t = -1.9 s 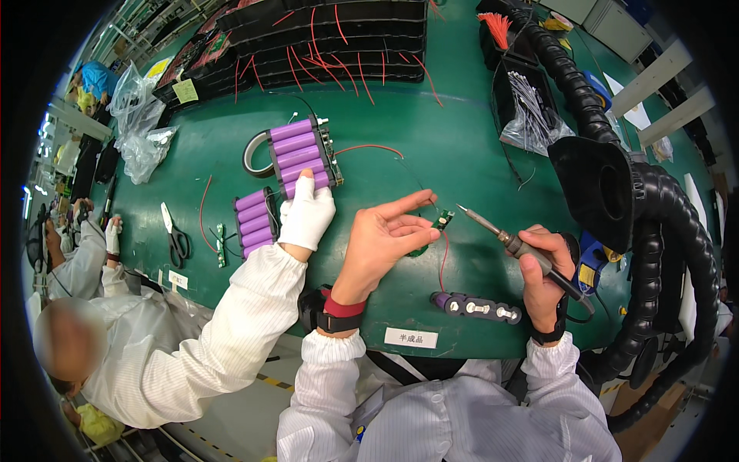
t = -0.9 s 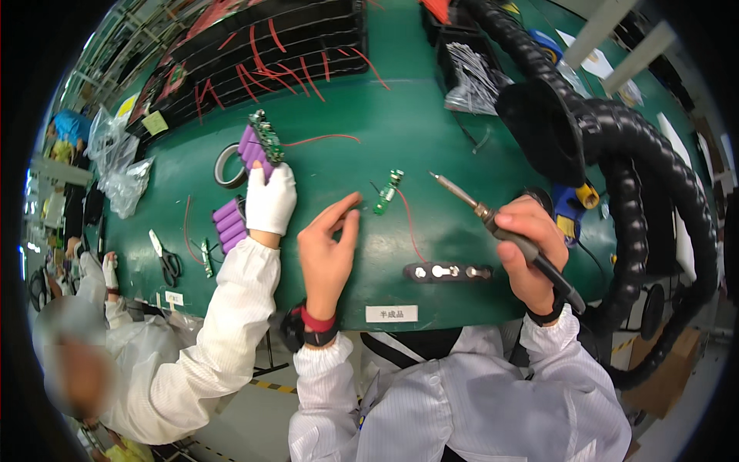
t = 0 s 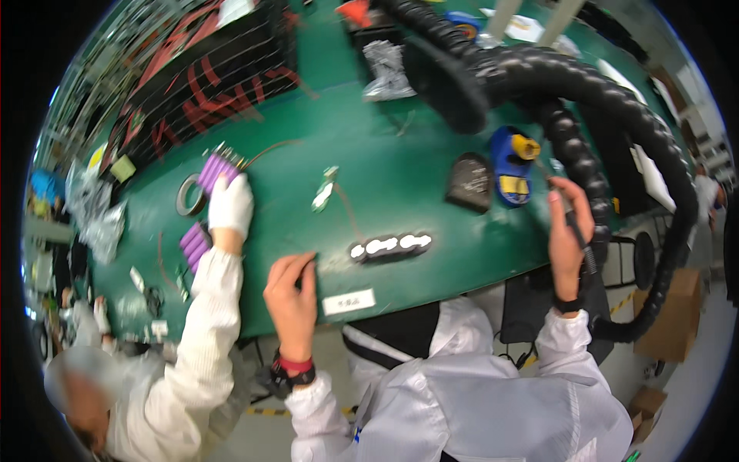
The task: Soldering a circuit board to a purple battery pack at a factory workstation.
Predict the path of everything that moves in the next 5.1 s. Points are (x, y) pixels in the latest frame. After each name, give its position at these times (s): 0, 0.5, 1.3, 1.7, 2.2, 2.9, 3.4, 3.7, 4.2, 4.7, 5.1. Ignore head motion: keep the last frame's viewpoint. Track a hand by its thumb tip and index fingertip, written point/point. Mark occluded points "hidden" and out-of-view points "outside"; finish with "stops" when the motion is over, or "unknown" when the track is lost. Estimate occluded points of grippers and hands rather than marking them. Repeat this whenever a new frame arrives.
soldering iron: (567, 208) (544, 165) (539, 160) stops
bare purple battery pack: (390, 247) (390, 247) (390, 247) (394, 249) (408, 234) (422, 188) (424, 198) (433, 206) (442, 206) (435, 202) (435, 202)
purple battery pack with circuit board and wires: (219, 171) (219, 171) (219, 171) (219, 171) (219, 171) (219, 171) (219, 171) (219, 171) (219, 171) (230, 173) (239, 170)
short black wire: hidden hidden hidden (327, 256) (313, 261) (379, 168) (390, 182) stops
left hand: (309, 267)/(310, 258) (312, 231)/(306, 213) (316, 211)/(311, 196) (309, 209)/(303, 196) (304, 266)/(301, 257) (379, 183)/(374, 175) (347, 162)/(345, 159) (349, 171)/(350, 157) (367, 186)/(367, 172) (258, 177)/(212, 168) (266, 177)/(229, 163)
right hand: (555, 194)/(556, 180) (532, 162)/(537, 149) (466, 249)/(470, 226) (424, 251)/(439, 197) (427, 249)/(434, 233) (425, 210)/(440, 207) (430, 220)/(446, 214) (436, 227)/(452, 220) (443, 229)/(465, 216) (438, 262)/(458, 238) (416, 262)/(423, 242)

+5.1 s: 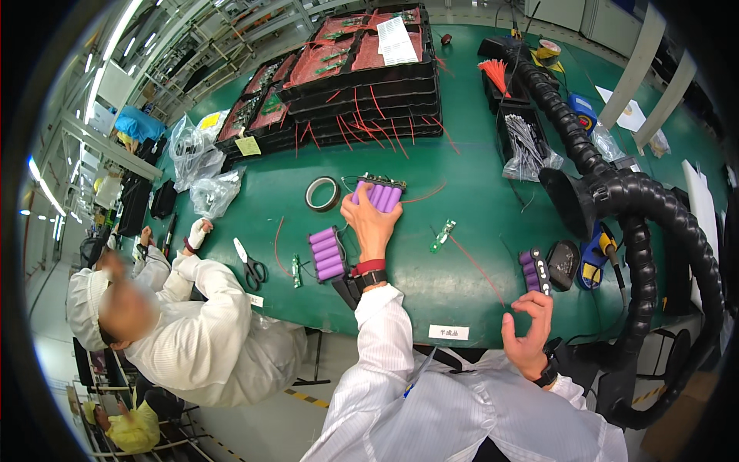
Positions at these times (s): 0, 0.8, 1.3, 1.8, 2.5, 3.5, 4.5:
purple battery pack with circuit board and wires: (379, 195) (362, 265) (401, 284) (415, 284) (429, 280) (443, 279) (424, 283)
left hand: (397, 206)/(366, 183) (317, 299)/(368, 225) (367, 304)/(411, 246) (388, 303)/(429, 247) (390, 295)/(440, 244) (419, 315)/(450, 271) (431, 317)/(420, 250)
right hand: (508, 316)/(520, 304) (476, 326)/(481, 316) (480, 318)/(487, 297) (451, 333)/(455, 316) (440, 342)/(441, 331) (484, 296)/(473, 289) (444, 278)/(428, 269)

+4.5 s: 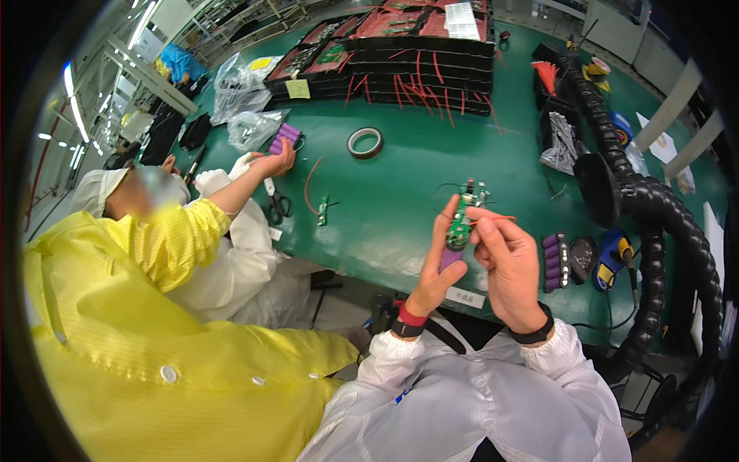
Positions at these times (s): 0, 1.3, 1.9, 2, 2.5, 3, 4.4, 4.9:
purple battery pack with circuit board and wires: (460, 229) (456, 232) (458, 228) (460, 228) (465, 227) (470, 215) (493, 203) (476, 199)
right hand: (482, 223)/(467, 214) (515, 231)/(491, 225) (505, 228)/(489, 211) (506, 227)/(494, 216) (511, 222)/(509, 229) (488, 247)/(503, 204) (505, 226)/(514, 204) (489, 223)/(489, 208)

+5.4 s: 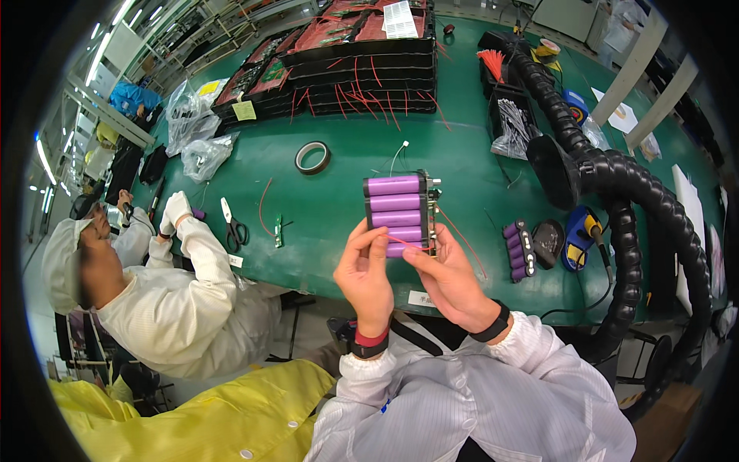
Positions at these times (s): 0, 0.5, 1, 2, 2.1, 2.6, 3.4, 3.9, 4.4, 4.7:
purple battery pack with circuit board and wires: (400, 215) (402, 231) (417, 231) (426, 238) (424, 239) (424, 241) (443, 231) (452, 236) stops
left hand: (381, 237)/(381, 228) (376, 243)/(376, 235) (390, 243)/(392, 237) (401, 277)/(407, 268) (396, 271)/(400, 262) (377, 239)/(385, 231) (428, 280)/(428, 270) (427, 280)/(428, 273) (409, 270)/(408, 267) (407, 259)/(408, 254)
right hand: (409, 250)/(413, 222) (433, 237)/(445, 190) (426, 235)/(444, 191) (429, 242)/(449, 209) (426, 244)/(447, 213) (427, 247)/(446, 218) (451, 225)/(471, 209) (457, 223)/(478, 207) stops

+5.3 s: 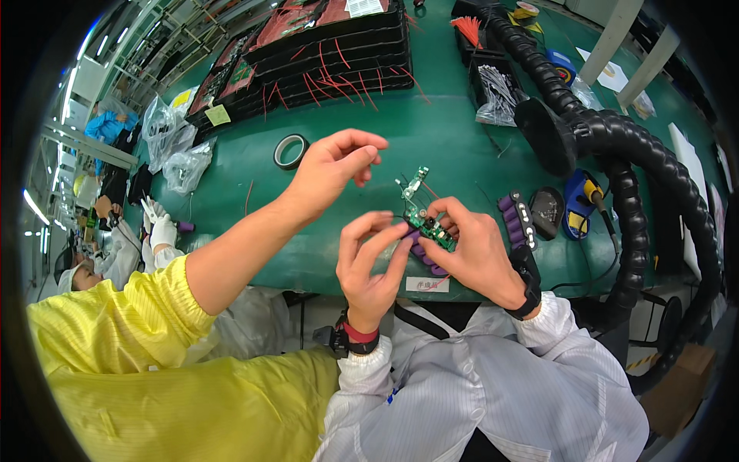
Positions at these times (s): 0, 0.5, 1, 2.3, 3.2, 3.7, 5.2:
soldering iron: (602, 208) (602, 208) (602, 208) (602, 208) (602, 208) (606, 211) (602, 271)
purple battery pack with circuit board and wires: (430, 240) (430, 254) (435, 279) stops
left hand: (408, 242)/(402, 225) (394, 255)/(377, 231) (409, 269)/(415, 256) (434, 265)/(433, 259) (433, 271)/(436, 261) stops
right hand: (426, 243)/(434, 215) (432, 260)/(435, 237) (431, 272)/(434, 248) (447, 301)/(455, 268) (549, 273)/(548, 262) (609, 218)/(619, 210) (600, 271)/(610, 255)

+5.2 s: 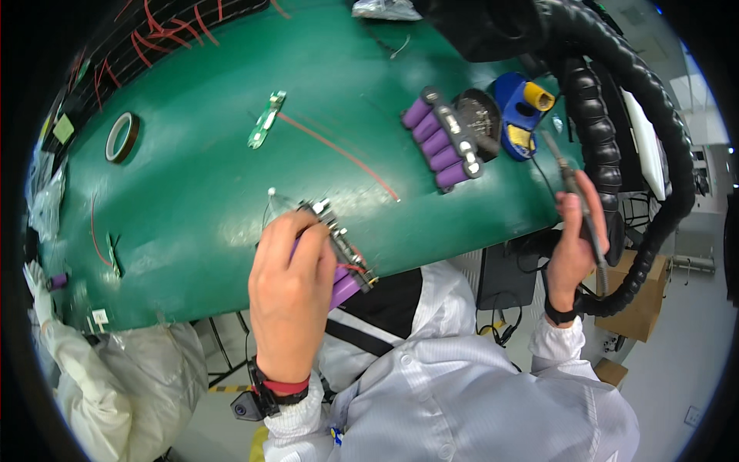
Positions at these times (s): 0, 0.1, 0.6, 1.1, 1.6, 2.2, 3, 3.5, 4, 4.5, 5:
soldering iron: (575, 194) (569, 193) (560, 180) (476, 237) (450, 208) (420, 179) (412, 173) (404, 171) (401, 168) (399, 167) (393, 164)
left hand: (322, 245)/(322, 232) (319, 244)/(319, 231) (320, 240)/(320, 229) (313, 239)/(317, 230) (315, 253)/(320, 237) (320, 262)/(323, 235) (320, 262)/(323, 234) (322, 265)/(323, 235) stops
right hand: (570, 195)/(578, 173) (561, 191)/(567, 172) (552, 184)/(563, 163) (467, 280)/(492, 237) (425, 240)/(441, 240) (411, 227)/(430, 230) (406, 227)/(429, 232) (405, 231)/(421, 229) (402, 231)/(421, 227) (405, 227)/(424, 225) (412, 226)/(427, 220)

